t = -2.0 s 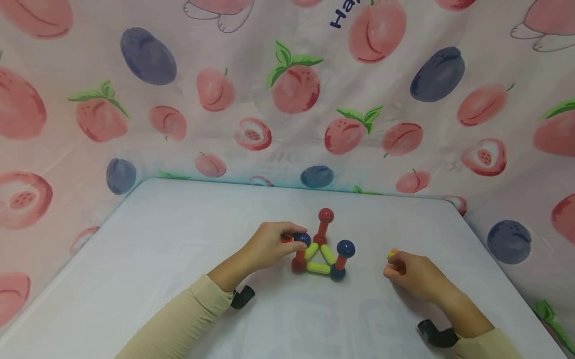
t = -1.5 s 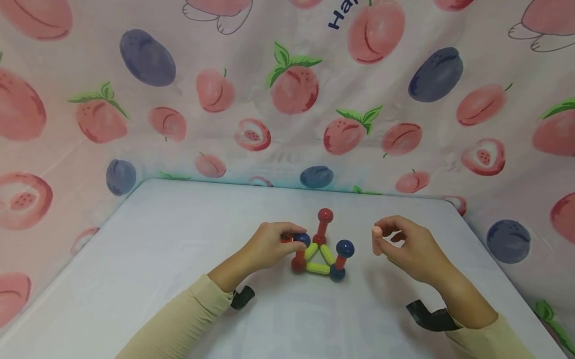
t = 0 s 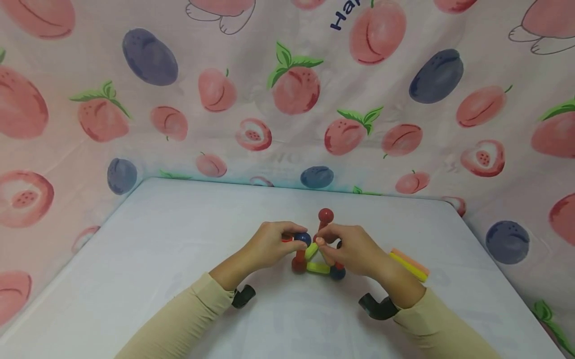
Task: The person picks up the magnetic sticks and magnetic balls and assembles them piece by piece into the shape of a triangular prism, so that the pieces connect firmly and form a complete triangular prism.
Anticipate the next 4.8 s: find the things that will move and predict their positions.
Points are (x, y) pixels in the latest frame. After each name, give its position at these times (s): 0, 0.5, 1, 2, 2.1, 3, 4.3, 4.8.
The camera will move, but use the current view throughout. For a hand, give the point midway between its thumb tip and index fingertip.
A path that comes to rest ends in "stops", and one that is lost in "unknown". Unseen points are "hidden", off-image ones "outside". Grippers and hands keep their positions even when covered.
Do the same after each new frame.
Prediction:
left hand: (308, 238) (309, 239) (309, 239) (309, 239) (309, 239) (310, 240) (308, 229) (340, 257)
right hand: (316, 243) (316, 245) (316, 246) (315, 247) (315, 247) (333, 242) (345, 257) (349, 223)

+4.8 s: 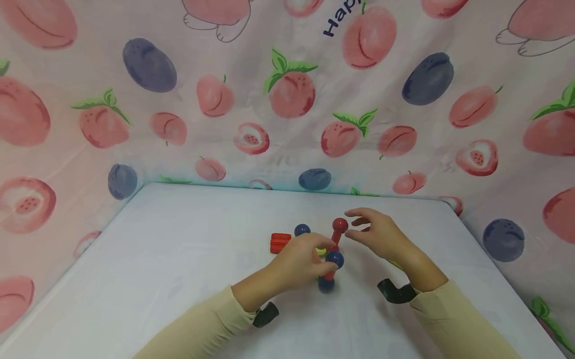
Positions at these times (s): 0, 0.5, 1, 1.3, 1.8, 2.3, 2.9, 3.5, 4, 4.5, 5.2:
long yellow magnetic stick: (402, 264) (402, 264) (402, 264) (402, 264) (402, 264) (402, 264) (402, 264) (402, 264) (402, 264) (393, 258) (391, 261)
left hand: (337, 257) (342, 260) (327, 258) (318, 248) (310, 239) (310, 235) stops
right hand: (346, 223) (340, 227) (349, 242) (349, 252) (342, 247) (343, 234) (341, 235) (347, 236) (385, 245) (394, 258) (391, 261)

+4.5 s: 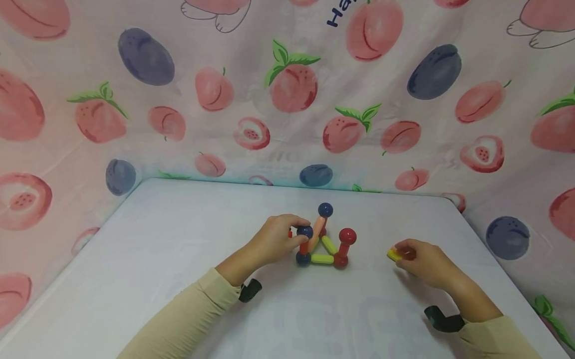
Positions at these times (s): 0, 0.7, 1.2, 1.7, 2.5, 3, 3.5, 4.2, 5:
long yellow magnetic stick: (396, 257) (394, 260) (390, 263) (389, 264) (385, 240) (360, 217) (333, 228) (329, 241) (327, 245)
right hand: (396, 257) (393, 259) (386, 261) (386, 263) (378, 232) (360, 209) (332, 220) (326, 233) (322, 237)

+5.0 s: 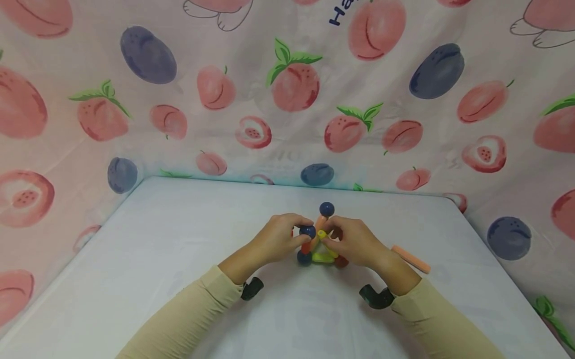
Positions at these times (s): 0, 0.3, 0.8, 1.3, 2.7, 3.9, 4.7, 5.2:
long peach magnetic stick: (319, 226) (319, 226) (319, 226) (319, 226) (329, 231) stops
long yellow magnetic stick: (328, 244) (328, 245) (326, 247) (327, 247) (318, 246) (316, 232) stops
left hand: (314, 231) (314, 232) (314, 231) (316, 233) (309, 219) (333, 249) (311, 229) (312, 230)
right hand: (323, 236) (322, 238) (323, 240) (334, 235) (332, 255) (346, 224) (342, 234) (347, 231)

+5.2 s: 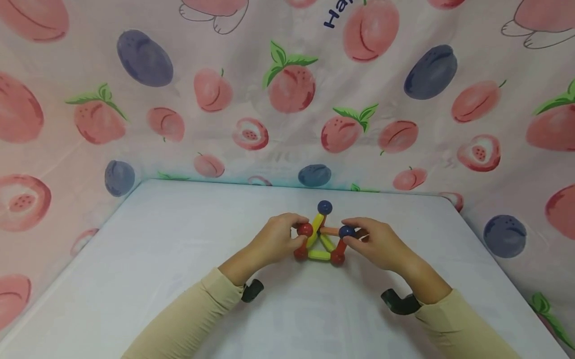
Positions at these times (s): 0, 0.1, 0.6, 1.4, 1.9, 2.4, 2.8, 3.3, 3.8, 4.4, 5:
long peach magnetic stick: hidden hidden hidden (398, 255) (393, 254) (377, 226) (350, 220) (330, 228) (326, 236) (324, 240) (323, 241)
right hand: (344, 231) (345, 231) (375, 232) (394, 250) (391, 253) (370, 223) (348, 213) (324, 219) (321, 230) (318, 234) (317, 236)

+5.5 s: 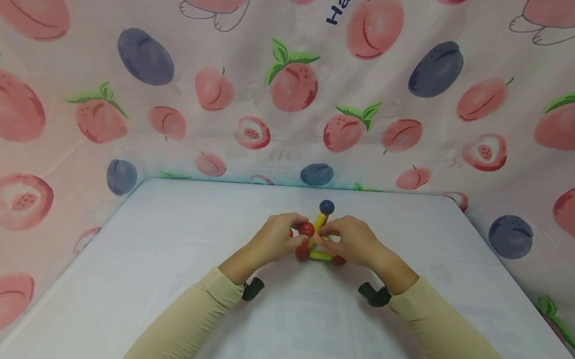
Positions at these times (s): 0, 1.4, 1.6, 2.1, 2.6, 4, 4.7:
left hand: (310, 230) (310, 229) (310, 231) (318, 239) (310, 229) (283, 251) (284, 257)
right hand: (318, 240) (343, 236) (344, 235) (350, 226) (346, 235) stops

